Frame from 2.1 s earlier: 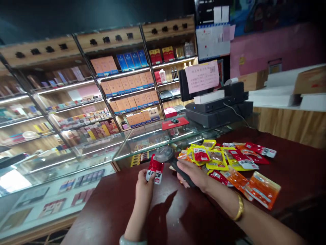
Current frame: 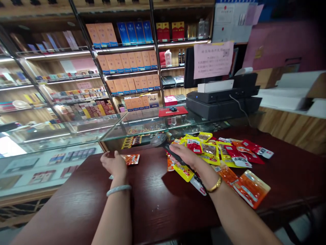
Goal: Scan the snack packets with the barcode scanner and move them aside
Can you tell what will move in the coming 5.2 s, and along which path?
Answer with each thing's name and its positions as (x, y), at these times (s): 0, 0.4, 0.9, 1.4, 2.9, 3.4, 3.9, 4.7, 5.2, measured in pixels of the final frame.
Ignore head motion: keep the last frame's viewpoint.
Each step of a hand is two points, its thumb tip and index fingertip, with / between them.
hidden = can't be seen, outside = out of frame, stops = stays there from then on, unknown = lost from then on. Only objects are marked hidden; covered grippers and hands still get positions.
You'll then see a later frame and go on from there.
gray handheld barcode scanner: (166, 145) (177, 140) (174, 140) (159, 149) (172, 142) (171, 144) (170, 140) (145, 163) (176, 161)
orange snack packet: hidden (172, 152) (168, 152) (144, 140) (119, 153) stops
red and white snack packet: hidden hidden hidden hidden (172, 153) (173, 154) (166, 152) (130, 161) (118, 163)
left hand: (117, 150)/(111, 149) (172, 154)/(166, 160) (164, 148)/(161, 151) (140, 145)/(138, 148) (172, 156)/(169, 160) (171, 154)/(168, 153) (160, 148)/(160, 149) (120, 163)/(119, 165) (139, 156)/(136, 155)
right hand: (169, 145)/(170, 152) (179, 137)/(181, 145) (176, 138)/(177, 146) (164, 151)/(161, 155) (173, 141)/(176, 149) (172, 141)/(175, 150) (173, 140)/(174, 149) (148, 167)/(146, 168) unknown

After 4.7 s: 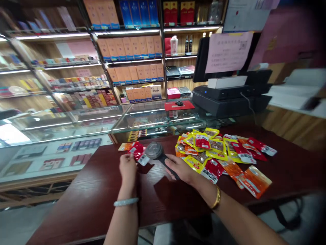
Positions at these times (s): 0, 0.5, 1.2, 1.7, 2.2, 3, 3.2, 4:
gray handheld barcode scanner: (160, 157) (189, 156) (232, 154) (191, 182) (181, 185) (222, 174) (223, 175) (224, 173)
red and white snack packet: (139, 153) (127, 153) stops
red and white snack packet: (202, 142) (202, 142) (203, 144) (165, 157) (138, 161) (117, 162) stops
yellow snack packet: (194, 162) (194, 162) (194, 162) (194, 162) (194, 162) (194, 161) (195, 160) (204, 159)
left hand: (132, 155)/(131, 157) (151, 149)/(147, 148) (200, 143)/(195, 146) (160, 160)/(159, 163) (133, 167)/(131, 167) (195, 162)/(188, 167) unknown

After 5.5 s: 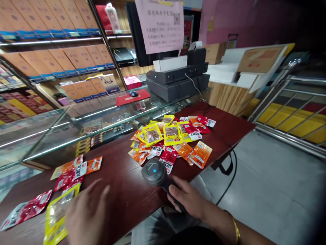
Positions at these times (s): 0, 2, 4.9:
gray handheld barcode scanner: (160, 179) (132, 164) (139, 166)
right hand: (169, 185)/(160, 183) (138, 168)/(138, 176) (145, 171)/(141, 175)

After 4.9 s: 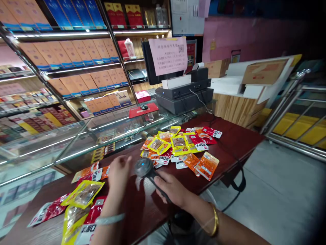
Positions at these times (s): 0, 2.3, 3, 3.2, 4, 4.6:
gray handheld barcode scanner: (149, 172) (114, 191) (175, 169) (174, 169) (123, 191) (160, 172)
yellow snack packet: (158, 145) (80, 195) (111, 182) stops
red and white snack packet: (165, 157) (165, 157) (156, 170) (150, 166) (92, 194) (94, 210)
left hand: (136, 155)/(133, 156) (93, 187)/(74, 189) (155, 173)/(148, 170) (151, 171)/(145, 169) (101, 188)/(84, 193) (145, 172)/(141, 183)
right hand: (155, 176)/(150, 181) (118, 193)/(122, 200) (180, 172)/(178, 179) (180, 173)/(176, 178) (129, 195)/(128, 200) (164, 175)/(163, 182)

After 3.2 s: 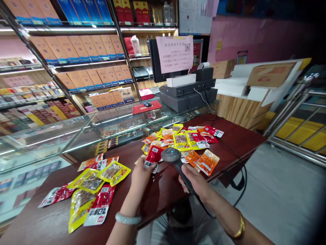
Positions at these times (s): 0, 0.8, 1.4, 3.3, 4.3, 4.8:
gray handheld barcode scanner: (176, 162) (128, 178) (162, 164) (138, 155) (152, 149) (124, 170)
red and white snack packet: (153, 157) (101, 178) (103, 195) stops
orange snack packet: (142, 163) (142, 163) (142, 163) (98, 179) (96, 182) (96, 182)
orange snack packet: (155, 148) (155, 148) (155, 148) (155, 148) (130, 161) (113, 170)
left hand: (154, 164)/(148, 162) (107, 176)/(90, 180) (148, 165)/(143, 175) (124, 157)/(120, 155) unknown
right hand: (182, 165)/(177, 171) (134, 181)/(132, 187) (167, 167)/(165, 174) (143, 156)/(142, 164) (157, 150)/(155, 159) (129, 172)/(132, 180)

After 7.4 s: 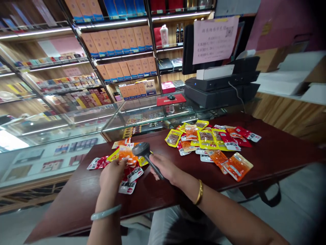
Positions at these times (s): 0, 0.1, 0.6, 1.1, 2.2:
gray handheld barcode scanner: (146, 154) (144, 154) (179, 145) (189, 145) (181, 149)
orange snack packet: (127, 155) (125, 157) (141, 145) stops
yellow snack packet: (173, 137) (173, 137) (176, 132) (171, 137) (142, 141)
left hand: (127, 157)/(122, 166) (124, 156)/(117, 163) (164, 142)/(162, 144) (161, 139)/(160, 141) (147, 143)/(139, 141)
right hand: (150, 155)/(150, 164) (149, 154)/(149, 163) (184, 146)/(183, 155) (194, 147)/(192, 156) (188, 152)/(183, 159)

